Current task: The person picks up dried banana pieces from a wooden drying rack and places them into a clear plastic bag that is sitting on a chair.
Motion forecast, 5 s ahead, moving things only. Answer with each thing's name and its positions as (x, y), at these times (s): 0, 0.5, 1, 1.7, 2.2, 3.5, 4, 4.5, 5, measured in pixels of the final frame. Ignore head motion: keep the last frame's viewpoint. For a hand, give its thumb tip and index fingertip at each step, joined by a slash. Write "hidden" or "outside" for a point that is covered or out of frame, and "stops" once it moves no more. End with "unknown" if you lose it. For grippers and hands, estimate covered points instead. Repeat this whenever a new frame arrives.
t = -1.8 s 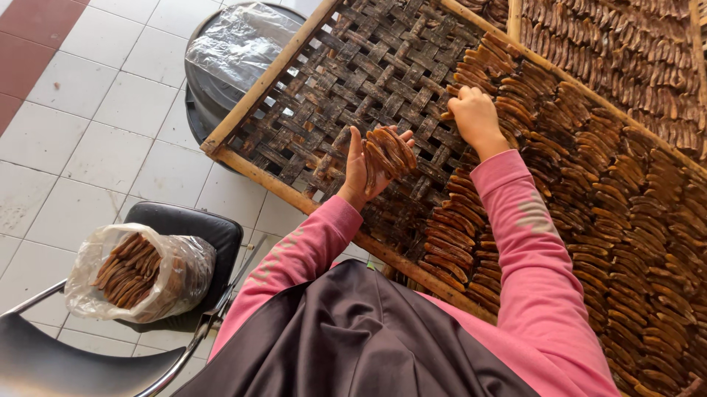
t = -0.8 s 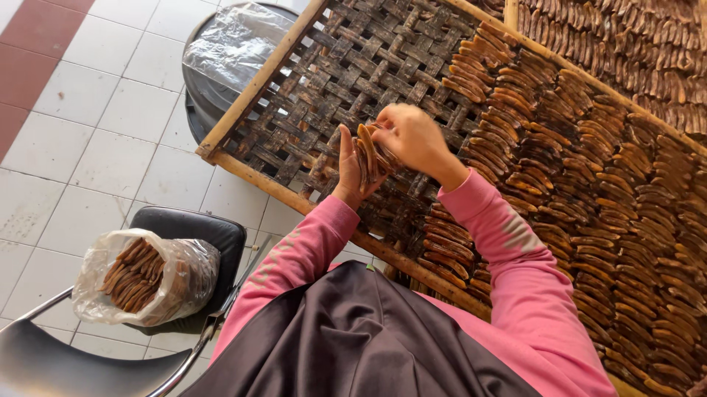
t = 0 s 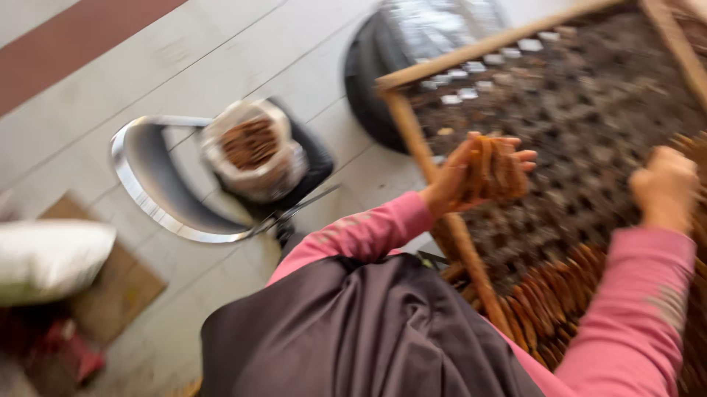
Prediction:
bunch of dried banana pieces: (494, 170) (389, 159) (274, 158) (240, 134) (244, 116) (249, 121) (244, 132) (233, 132) (237, 134)
dried banana piece: hidden (442, 118) (275, 136) (276, 116) (282, 117) hidden hidden hidden hidden
left hand: (473, 128)/(520, 140) (382, 139)/(400, 129) (269, 146)/(277, 136) (249, 129)/(248, 126) (249, 120)/(241, 116) (259, 122)/(252, 117) (253, 127)/(248, 128) (236, 122)/(231, 126) (242, 124)/(238, 129)
right hand: (643, 164)/(645, 156) (474, 119)/(469, 115) (278, 132)/(281, 117) (285, 110)/(282, 110) (284, 118)/(282, 117) (255, 117)/(253, 113) (280, 125)/(279, 117) (280, 124)/(272, 121) (272, 120)/(271, 118)

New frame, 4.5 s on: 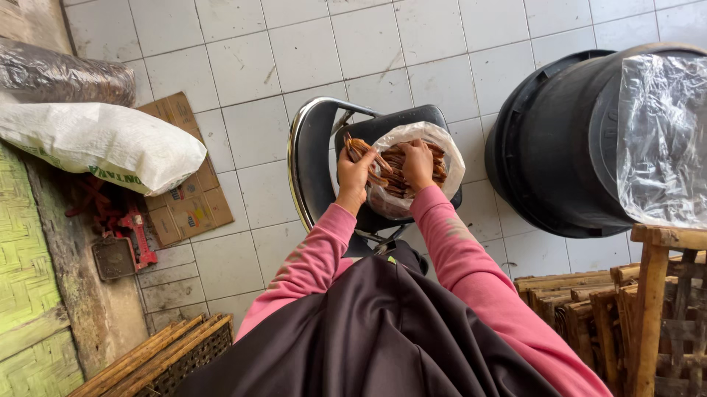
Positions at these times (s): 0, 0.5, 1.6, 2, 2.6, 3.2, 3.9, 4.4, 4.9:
bunch of dried banana pieces: (363, 156) (365, 157) (367, 158) (368, 144) (363, 152) (353, 143) (361, 145) (336, 137) (350, 154)
left hand: (373, 147)/(364, 145) (377, 151)/(368, 151) (371, 153)/(365, 144) (380, 148)/(372, 140) (367, 145)/(363, 139) (369, 142)/(360, 140) (373, 152)/(364, 139) (353, 144)/(346, 135) (363, 168)/(347, 151)
right hand: (406, 152)/(399, 143) (402, 147)/(403, 145) (393, 149)/(398, 144) (399, 158)/(397, 152) (395, 157)/(400, 153) (396, 152)/(393, 146) (387, 151)/(392, 150) (408, 150)/(407, 147) (381, 162)/(388, 159)

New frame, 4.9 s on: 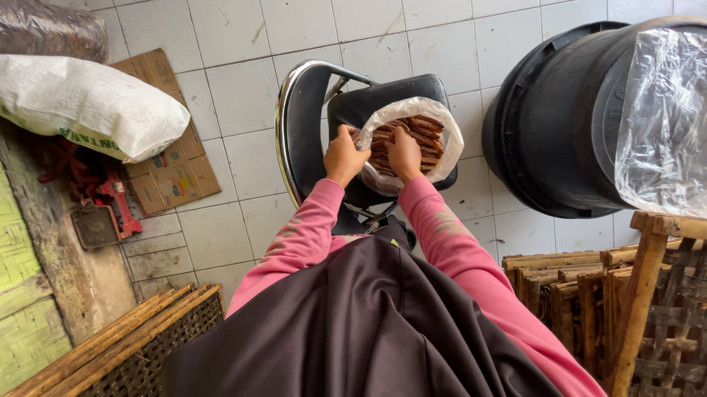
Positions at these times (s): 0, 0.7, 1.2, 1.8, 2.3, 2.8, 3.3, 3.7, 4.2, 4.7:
bunch of dried banana pieces: (353, 135) (348, 133) (367, 120) (361, 117) (356, 114) (365, 116) hidden hidden hidden (381, 119)
left hand: (367, 149)/(350, 131) (367, 142)/(343, 126) (377, 123)/(371, 111) (373, 149)/(354, 124) (364, 121)/(351, 102) (375, 123)/(360, 105) (382, 149)/(349, 105) (371, 148)/(339, 107) (362, 132)/(345, 113) (379, 121)/(381, 109)
right hand: (385, 143)/(393, 140) (383, 142)/(393, 139) (384, 139)/(389, 127) (388, 149)/(394, 145) (388, 134)/(390, 128) (386, 141)/(385, 131) (391, 143)/(384, 132) (392, 145)/(390, 141) (383, 149)/(386, 145) (380, 146)/(383, 121)

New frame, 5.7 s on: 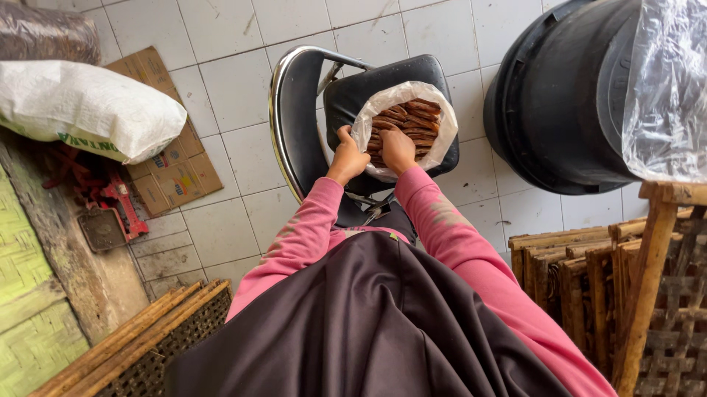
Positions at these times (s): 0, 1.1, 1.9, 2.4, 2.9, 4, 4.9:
bunch of dried banana pieces: hidden hidden hidden (705, 333) outside outside outside
left hand: (365, 156)/(348, 128) outside outside outside outside outside outside
right hand: (380, 151)/(383, 144) outside outside outside outside outside outside

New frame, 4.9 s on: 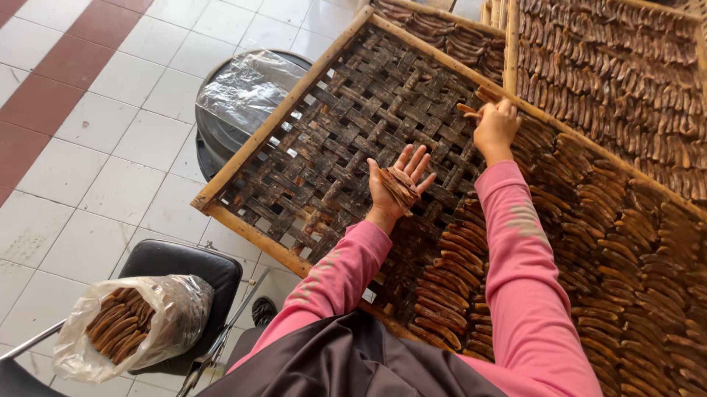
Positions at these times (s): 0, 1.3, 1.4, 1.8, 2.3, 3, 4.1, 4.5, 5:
bunch of dried banana pieces: (398, 189) (392, 188) (364, 193) (248, 273) (190, 349) (189, 325) (154, 338) (156, 349) (157, 344)
dried banana piece: (489, 95) (449, 90) (402, 97) (234, 260) (179, 312) hidden hidden hidden hidden
left hand: (367, 158)/(411, 144) (355, 161)/(405, 148) (325, 167)/(369, 149) (202, 272)/(220, 242) (150, 355)/(167, 331) (167, 313)/(180, 303) (120, 340)/(133, 315) (121, 354)/(130, 331) (123, 347)/(135, 320)
right hand: (479, 121)/(481, 114) (449, 101)/(457, 96) (408, 113)/(413, 107) (236, 252)/(238, 250) (201, 309)/(198, 305) (201, 291)/(192, 289) (161, 327)/(154, 318) (209, 303)/(201, 297) (162, 302)/(165, 301)

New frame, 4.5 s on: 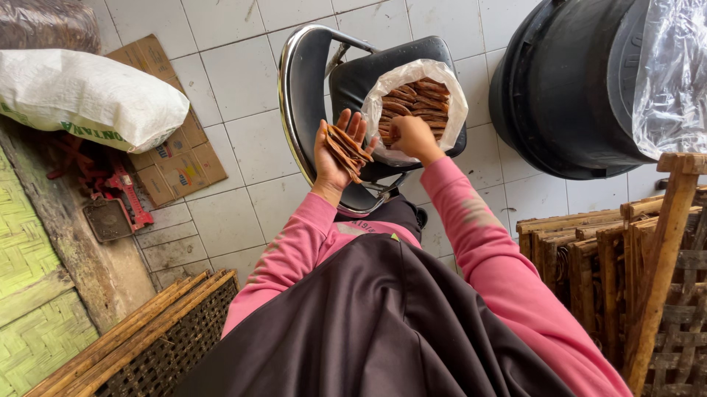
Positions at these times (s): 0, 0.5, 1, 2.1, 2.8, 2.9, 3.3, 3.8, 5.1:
bunch of dried banana pieces: (346, 151) (353, 153) (350, 152) (355, 152) (355, 153) (359, 155) (372, 148) hidden (376, 130)
left hand: (322, 121)/(345, 112) (333, 122)/(359, 108) (328, 120)/(351, 108) (329, 120)/(356, 108) (328, 124)/(350, 119) (341, 125)/(353, 118) (362, 120)/(369, 102) (414, 153)/(414, 142) (378, 125)/(374, 116)
right hand: (394, 148)/(395, 136) (386, 117)/(385, 116) (406, 119)/(403, 115) (367, 136)/(371, 132) (387, 136)/(393, 130) (389, 147)/(391, 140) (393, 119)/(390, 123) (407, 124)/(405, 118) (406, 121)/(401, 112)

